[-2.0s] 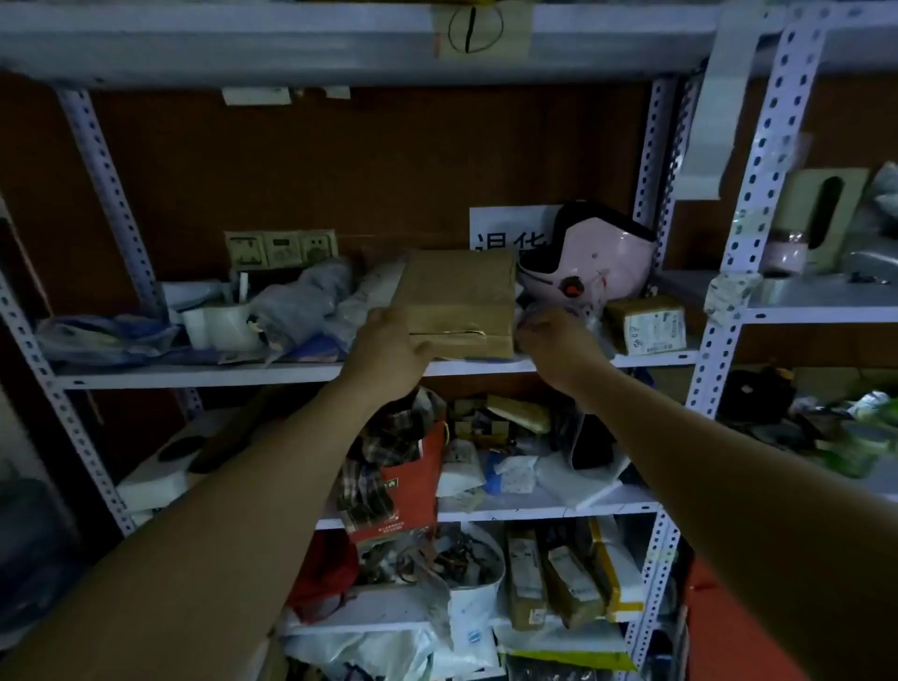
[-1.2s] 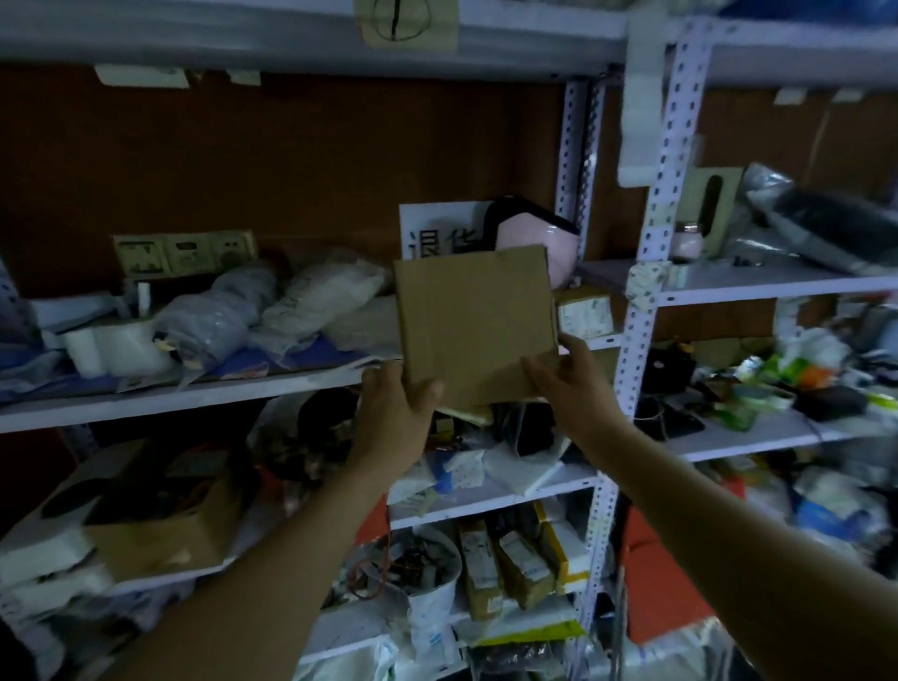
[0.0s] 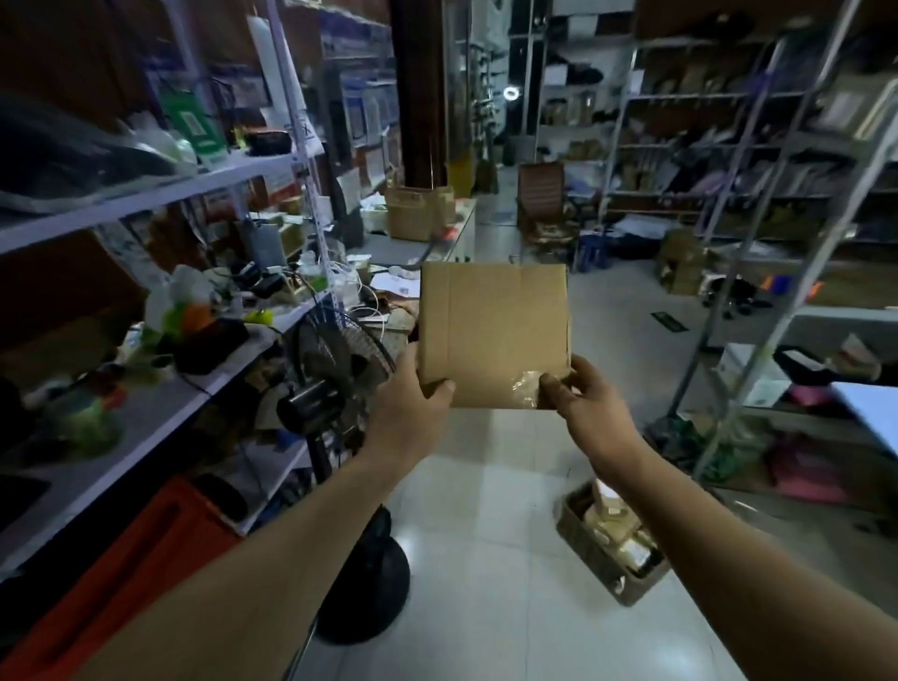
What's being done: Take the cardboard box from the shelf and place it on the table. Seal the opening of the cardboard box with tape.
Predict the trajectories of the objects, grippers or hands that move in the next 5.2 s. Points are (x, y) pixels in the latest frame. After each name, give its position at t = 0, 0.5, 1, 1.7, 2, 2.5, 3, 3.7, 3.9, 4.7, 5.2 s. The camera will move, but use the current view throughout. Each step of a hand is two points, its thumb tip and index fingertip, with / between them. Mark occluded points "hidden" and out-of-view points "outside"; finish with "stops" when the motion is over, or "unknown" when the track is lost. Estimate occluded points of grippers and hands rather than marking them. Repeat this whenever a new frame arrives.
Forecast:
closed brown cardboard box: (494, 336) (526, 251) (538, 205) (519, 173) (515, 170) (489, 173) (470, 184) (468, 183) (470, 184) (458, 187) (457, 188)
left hand: (447, 379)/(424, 340) (499, 266)/(484, 257) (522, 217)/(514, 208) (509, 180)/(503, 175) (507, 177)/(501, 174) (486, 181)/(477, 180) (471, 189)/(463, 191) (472, 186)/(464, 189) (473, 187)/(466, 190) (461, 190)/(454, 195) (459, 192)/(452, 196)
right hand: (545, 375)/(552, 355) (551, 272)/(564, 267) (557, 215)/(559, 216) (533, 180)/(539, 181) (526, 176)/(528, 179) (500, 177)/(499, 178) (480, 187)/(478, 189) (475, 186)/(472, 188) (476, 187)/(474, 188) (464, 189)/(463, 192) (456, 189)/(460, 190)

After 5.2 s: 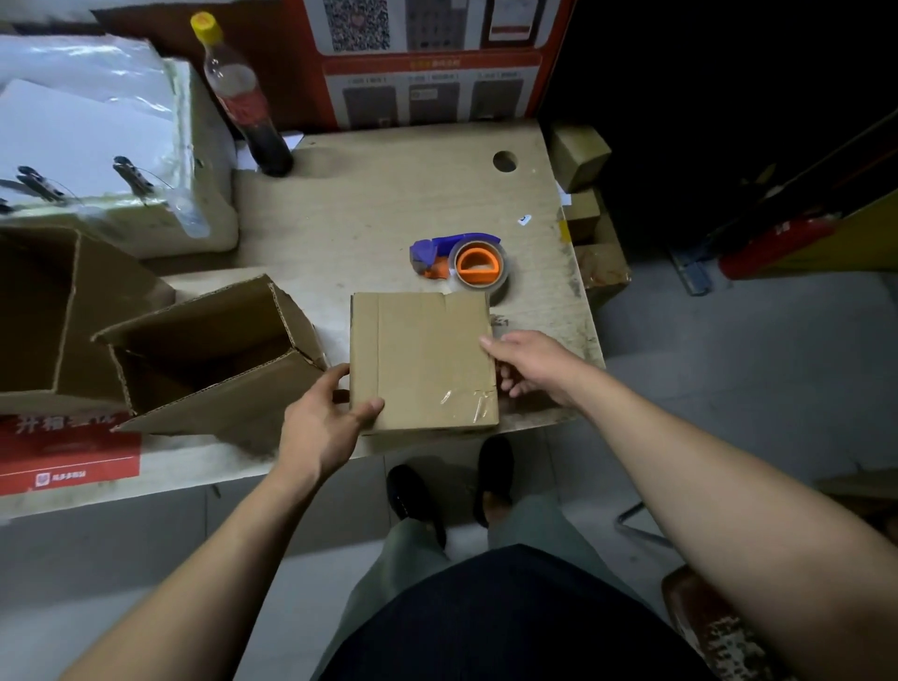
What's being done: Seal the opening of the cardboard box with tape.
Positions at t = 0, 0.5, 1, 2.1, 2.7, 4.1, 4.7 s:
closed brown cardboard box: (422, 361) (421, 357) (419, 362) (423, 361) (439, 353) (439, 353) (426, 357)
blue and orange tape dispenser: (462, 261) (462, 261) (462, 261) (523, 253) (580, 310) (555, 311) (555, 311)
left hand: (377, 395)/(352, 362) (380, 395)/(348, 363) (376, 399)/(345, 370) (388, 385)/(364, 367) (534, 274)/(532, 301) (503, 236)/(504, 246) (454, 328)/(440, 337)
right hand: (480, 343)/(490, 363) (478, 315)/(485, 341) (471, 365)/(496, 384) (534, 272)/(528, 229) (612, 322)/(583, 261) (515, 285)/(510, 277) (499, 328)/(503, 331)

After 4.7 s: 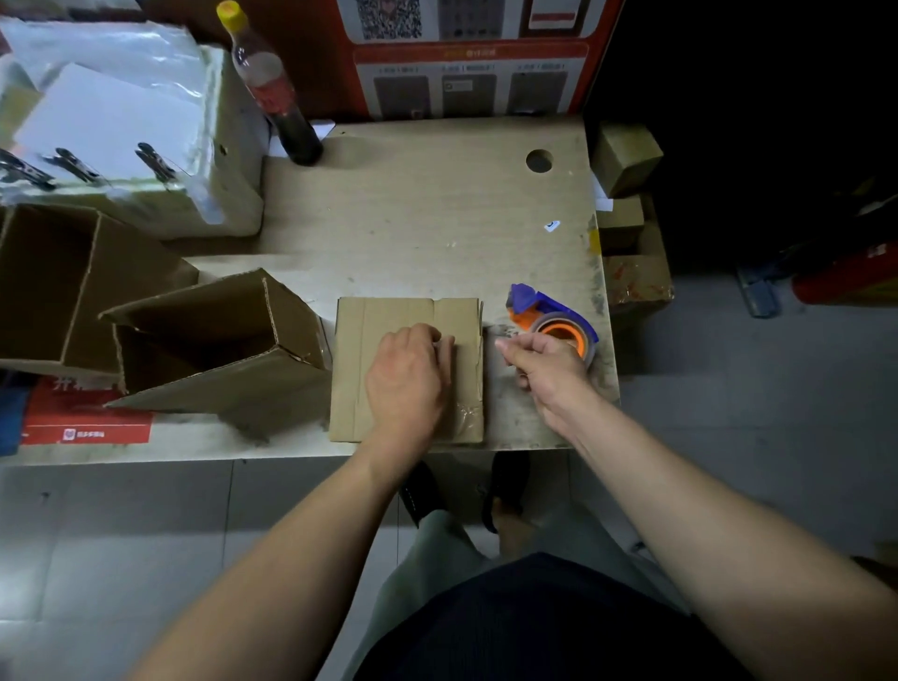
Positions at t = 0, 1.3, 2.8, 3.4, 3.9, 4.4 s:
blue and orange tape dispenser: (553, 323) (553, 323) (549, 338) (554, 360) (552, 347) (543, 356)
left hand: (446, 339)/(431, 348) (448, 339)/(415, 346) (450, 340)/(442, 340) (462, 325)/(469, 339) (521, 274)/(518, 289) (482, 306)/(481, 321)
right hand: (497, 343)/(501, 347) (470, 371)/(480, 391) (557, 349)/(563, 307) (585, 379)/(560, 316) (559, 361)/(554, 316) (496, 329)/(488, 337)

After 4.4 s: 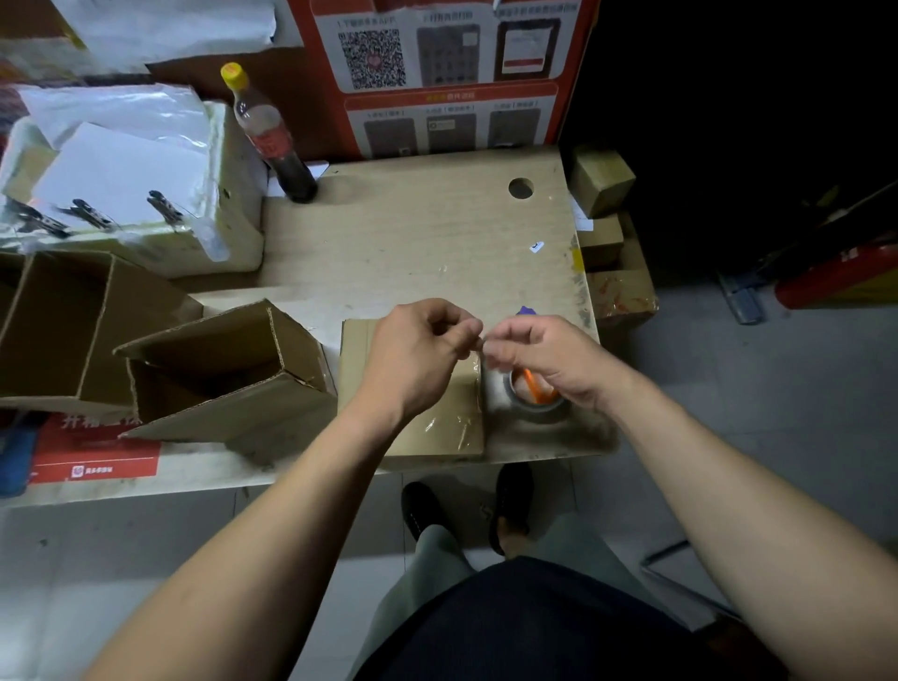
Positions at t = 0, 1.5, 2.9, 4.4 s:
closed brown cardboard box: (411, 389) (410, 385) (407, 384) (415, 358)
blue and orange tape dispenser: (535, 374) (535, 374) (535, 374) (537, 347)
left hand: (474, 321)/(474, 334) (438, 379)/(422, 385) (445, 376)/(420, 385) (485, 322)/(483, 337)
right hand: (488, 341)/(482, 349) (485, 382)/(478, 399) (454, 378)/(479, 415) (562, 372)/(538, 303)

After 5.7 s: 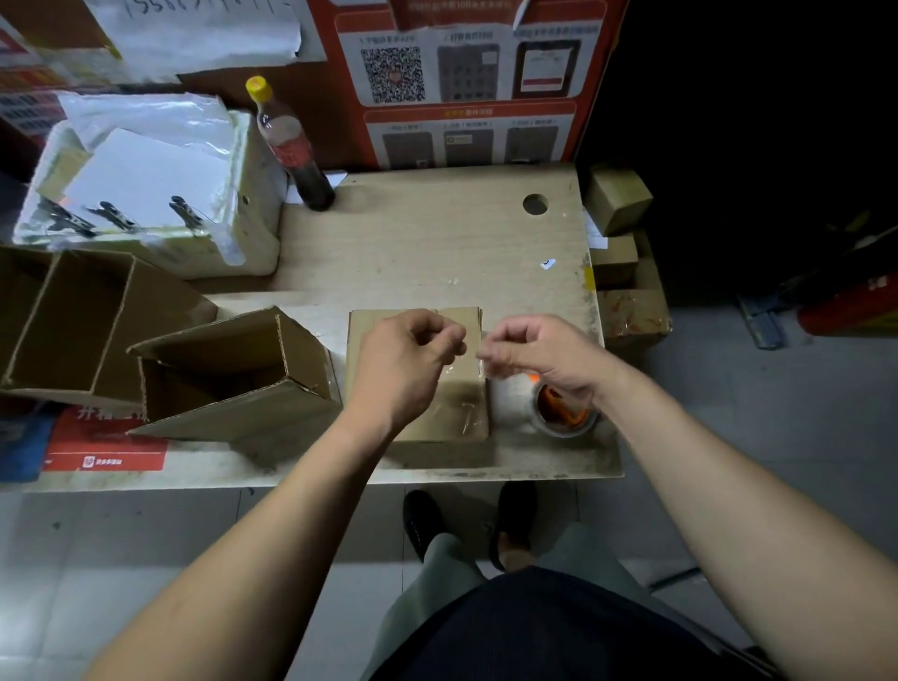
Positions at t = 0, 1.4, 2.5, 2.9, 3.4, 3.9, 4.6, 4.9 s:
closed brown cardboard box: (417, 375) (413, 373) (410, 374) (413, 368) (414, 368) (421, 319) (419, 396) (421, 395)
left hand: (456, 329)/(460, 342) (453, 382)/(429, 390) (433, 392)/(425, 389) (478, 420)/(433, 390) (446, 408)/(420, 398) (330, 357)/(368, 368) (389, 396)/(378, 398) (390, 393)/(374, 393)
right hand: (484, 346)/(478, 351) (474, 398)/(488, 412) (454, 385)/(486, 409) (443, 378)/(472, 405) (439, 338)/(463, 372) (494, 356)/(486, 364) (485, 388)/(482, 396) (479, 391)/(489, 393)

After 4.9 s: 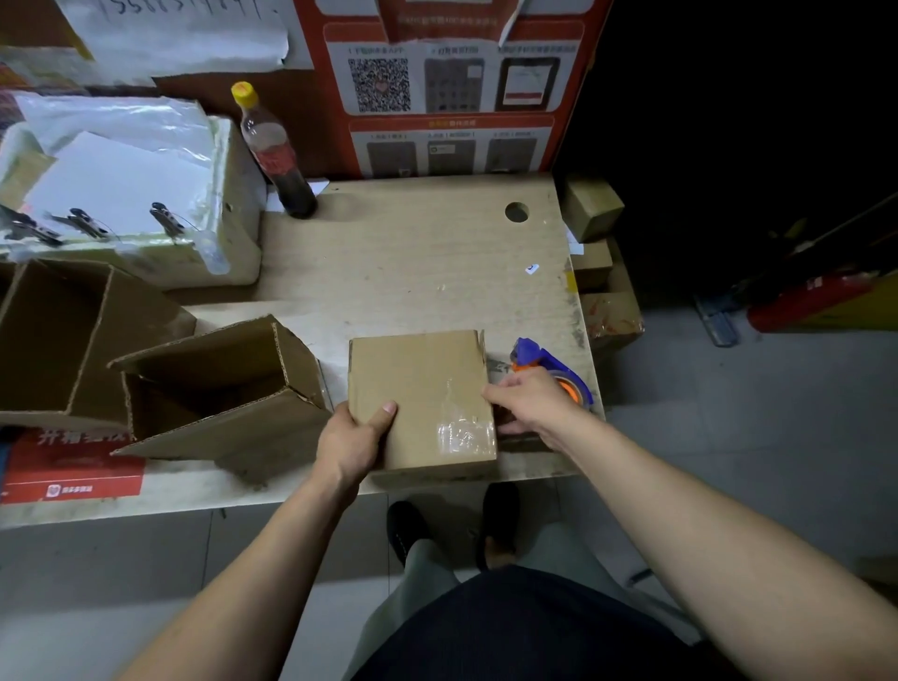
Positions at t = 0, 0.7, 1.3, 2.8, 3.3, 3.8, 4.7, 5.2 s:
blue and orange tape dispenser: (551, 376) (551, 376) (551, 376) (551, 376) (551, 376) (551, 376) (620, 375) (641, 357)
left hand: (391, 400)/(372, 401) (391, 399)/(368, 400) (392, 399)/(370, 401) (396, 402)/(371, 401) (395, 402)/(374, 401) (399, 399)/(378, 407) (513, 341)/(520, 367) (499, 349)/(504, 361)
right hand: (479, 393)/(487, 395) (486, 380)/(491, 381) (483, 405)/(495, 399) (493, 378)/(485, 348) (480, 376)/(502, 397) (481, 408)/(505, 429) (593, 394)/(581, 326) (615, 391)/(591, 333)

